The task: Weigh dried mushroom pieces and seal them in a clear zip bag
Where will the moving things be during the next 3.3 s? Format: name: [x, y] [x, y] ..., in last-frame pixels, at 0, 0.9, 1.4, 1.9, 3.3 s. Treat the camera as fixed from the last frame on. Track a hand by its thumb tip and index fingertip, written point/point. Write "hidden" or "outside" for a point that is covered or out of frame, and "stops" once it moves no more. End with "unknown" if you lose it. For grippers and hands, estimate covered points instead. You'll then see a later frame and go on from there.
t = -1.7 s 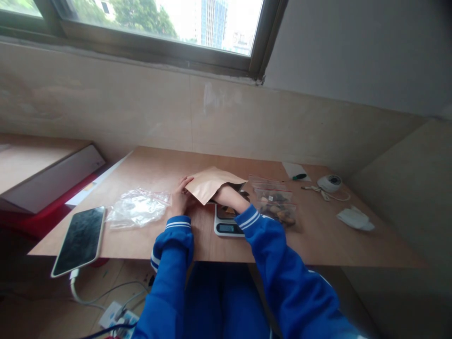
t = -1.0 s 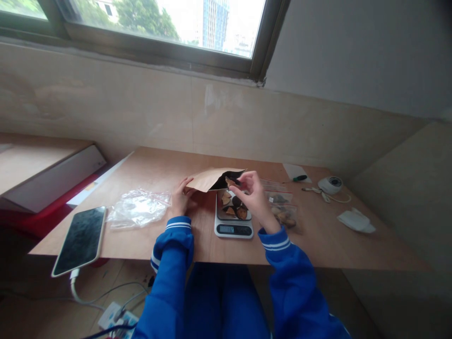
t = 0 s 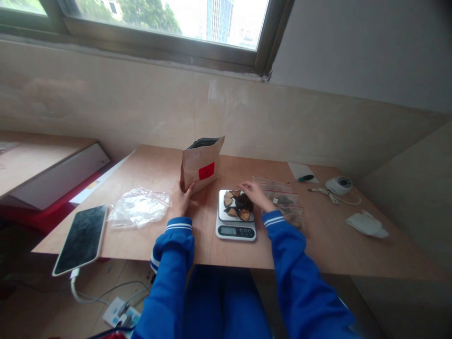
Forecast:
clear zip bag: hidden [151, 205] [240, 217] [239, 201] [211, 222]
left hand: [193, 183]/[187, 181] [163, 207]/[163, 201] [240, 272]/[256, 252] [246, 234]/[241, 210] [196, 214]/[194, 215]
right hand: [239, 184]/[239, 186] [299, 244]/[288, 240] [263, 235]/[252, 233] [246, 223]/[249, 224] [241, 208]/[239, 202]

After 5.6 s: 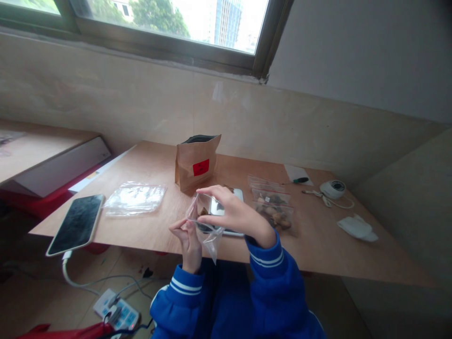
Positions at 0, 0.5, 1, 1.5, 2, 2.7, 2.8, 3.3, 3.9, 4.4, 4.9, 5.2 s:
clear zip bag: hidden [202, 220] [205, 219] [215, 220] [219, 218] [220, 227] [217, 231] [219, 228] [228, 240] [226, 246] [231, 246] [231, 246]
pile of dried mushroom pieces: [205, 213] [199, 214] [202, 214] [213, 215] [218, 213] [211, 223] [207, 229] [208, 229] [227, 246] [224, 251] [229, 248] [228, 248]
right hand: [200, 214]/[197, 191] [217, 198]/[218, 189] [228, 188]/[229, 190] [211, 187]/[217, 192] [233, 207]/[234, 197] [253, 231]/[252, 230] [249, 232]/[247, 228] [255, 234]/[247, 223] [256, 232]/[250, 232] [261, 236]/[255, 231] [267, 238]/[260, 231] [267, 240]/[258, 233]

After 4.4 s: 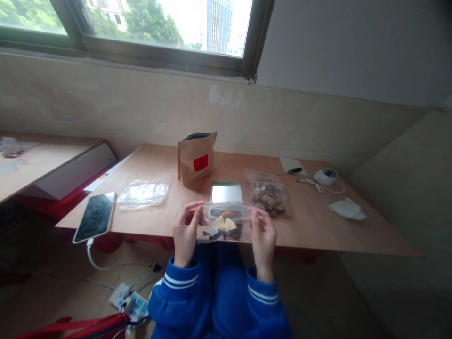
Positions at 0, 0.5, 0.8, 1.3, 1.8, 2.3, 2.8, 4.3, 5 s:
left hand: [202, 208]/[202, 206] [204, 207]/[205, 206] [205, 210]/[206, 208] [206, 213]/[204, 214] [211, 208]/[208, 210] [210, 209]/[208, 209] [214, 210]/[215, 208] [217, 216]/[217, 216] [221, 223]/[220, 226]
right hand: [254, 213]/[250, 211] [259, 214]/[255, 211] [260, 217]/[253, 214] [261, 217]/[256, 217] [255, 212]/[251, 211] [255, 214]/[252, 213] [250, 212]/[249, 208] [243, 218]/[243, 220] [236, 223]/[235, 224]

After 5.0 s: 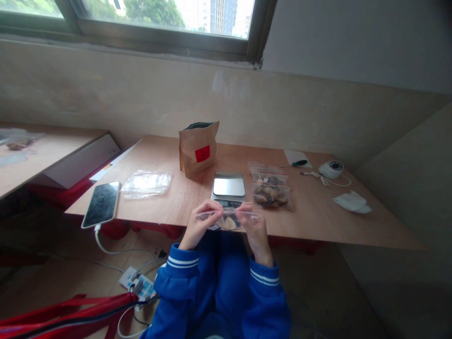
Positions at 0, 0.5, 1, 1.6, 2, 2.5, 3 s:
clear zip bag: [228, 219] [229, 218] [228, 218] [236, 219] [275, 209] [268, 197] [245, 176]
pile of dried mushroom pieces: [229, 222] [229, 220] [228, 222] [237, 224] [271, 211] [265, 200] hidden
left hand: [221, 212]/[220, 215] [222, 210]/[221, 212] [227, 212]/[227, 213] [219, 202]/[229, 205] [198, 192]/[204, 192] [203, 162]/[175, 148] [195, 166]/[186, 159]
right hand: [236, 212]/[235, 213] [238, 211]/[236, 212] [231, 211]/[231, 213] [250, 208]/[252, 206] [285, 200]/[305, 201] [262, 197]/[275, 190] [236, 155]/[228, 146]

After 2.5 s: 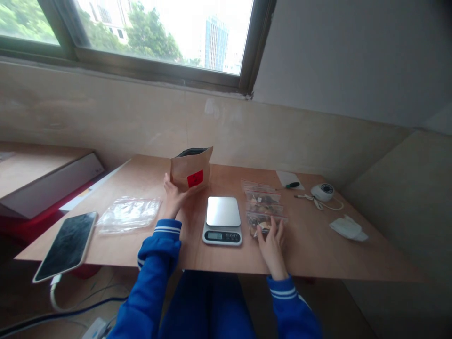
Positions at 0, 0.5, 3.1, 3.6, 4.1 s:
brown paper pouch with red label: [191, 171] [196, 179] [197, 191] [197, 186] [196, 180]
clear zip bag: [266, 227] [245, 221] stops
small handful of dried mushroom pieces: hidden hidden hidden [222, 193] [218, 210]
left hand: [196, 188]/[166, 173] [187, 192]/[178, 183] [182, 199]/[184, 186] [186, 195]/[183, 186] [186, 192]/[182, 185]
right hand: [259, 226]/[272, 218] [232, 189]/[224, 178] unknown

